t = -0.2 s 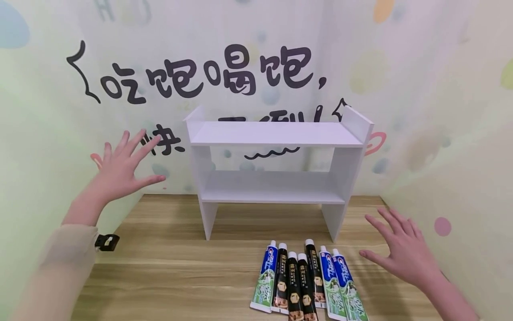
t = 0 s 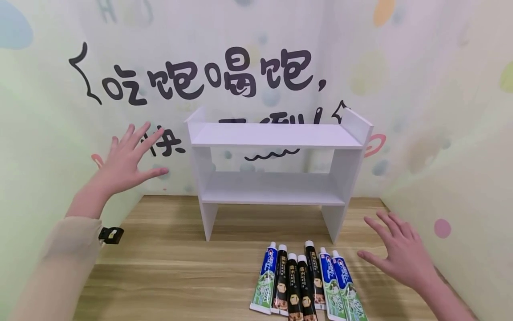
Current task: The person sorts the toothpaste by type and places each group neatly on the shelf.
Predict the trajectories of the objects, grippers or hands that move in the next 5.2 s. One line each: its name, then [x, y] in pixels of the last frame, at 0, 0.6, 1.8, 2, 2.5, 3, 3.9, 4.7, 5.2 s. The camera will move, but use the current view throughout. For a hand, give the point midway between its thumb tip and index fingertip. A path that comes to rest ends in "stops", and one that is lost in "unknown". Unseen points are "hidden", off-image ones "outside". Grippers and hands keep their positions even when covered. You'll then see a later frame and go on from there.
left hand: [165, 151] [174, 135] [190, 125] stops
right hand: [361, 235] [358, 238] [351, 247] [348, 251] [343, 259] [340, 267] [339, 275] [341, 272] [344, 273]

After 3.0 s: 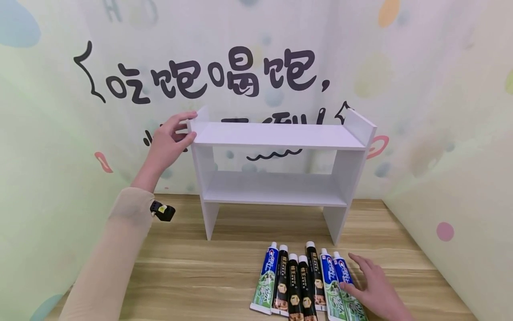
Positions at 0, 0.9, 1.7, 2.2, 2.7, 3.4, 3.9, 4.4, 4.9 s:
blue and green toothpaste tube: [350, 291] [349, 291] [350, 291] [349, 291] [349, 291] [345, 276] [341, 252] [335, 229] [322, 202]
right hand: [342, 268] [340, 276] [342, 273] [345, 275] [346, 277] [342, 259] [340, 235] [336, 213] [324, 188]

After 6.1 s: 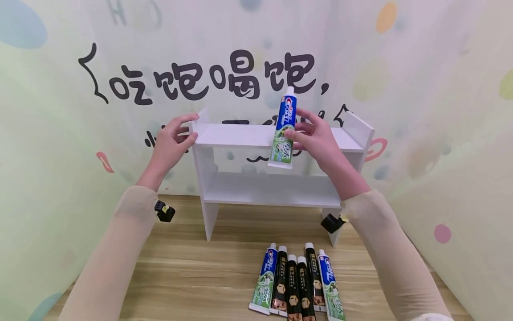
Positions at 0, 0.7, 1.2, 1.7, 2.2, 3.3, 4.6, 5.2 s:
blue and green toothpaste tube: [285, 130] [256, 110] [244, 107] [237, 111] [236, 118] [229, 131] stops
right hand: [288, 121] [260, 101] [248, 99] [240, 102] [236, 113] [229, 130] [228, 128] [250, 147]

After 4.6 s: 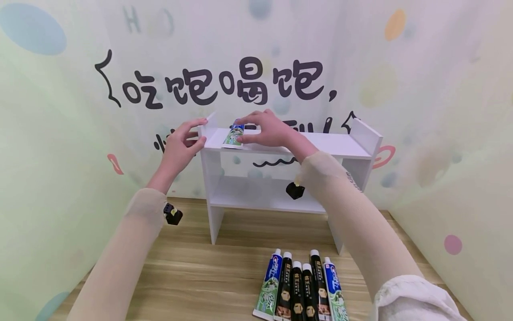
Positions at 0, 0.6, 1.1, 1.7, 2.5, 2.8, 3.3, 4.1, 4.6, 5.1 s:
right hand: [236, 133] [258, 152] [283, 190] [307, 234] [326, 267] [328, 271] [327, 274] stops

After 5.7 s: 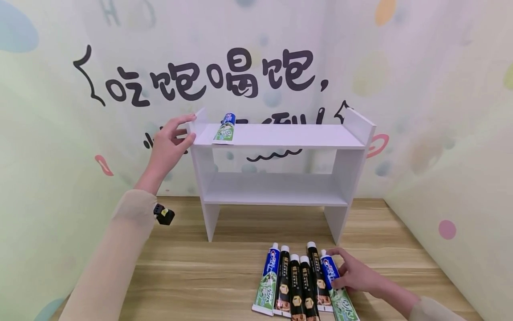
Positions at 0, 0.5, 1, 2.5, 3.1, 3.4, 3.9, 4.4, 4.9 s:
blue and green toothpaste tube: [336, 287] [337, 267] [335, 250] [331, 211] [329, 184] [324, 164] [314, 132] [291, 117] [278, 105]
right hand: [328, 267] [328, 244] [328, 227] [326, 186] [324, 159] [319, 141] [307, 111] [285, 97] [274, 88]

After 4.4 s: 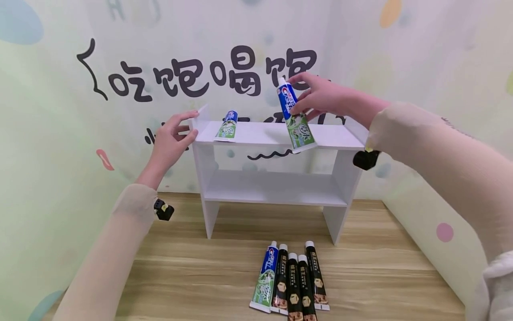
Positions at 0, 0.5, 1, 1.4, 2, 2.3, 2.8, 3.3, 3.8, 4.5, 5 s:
blue and green toothpaste tube: [294, 116] [281, 104] [268, 115] [268, 122] [269, 125] stops
right hand: [288, 97] [277, 87] [268, 98] [267, 108] [266, 117] [266, 120] [271, 123] [272, 126] [272, 125] [283, 103] [299, 105]

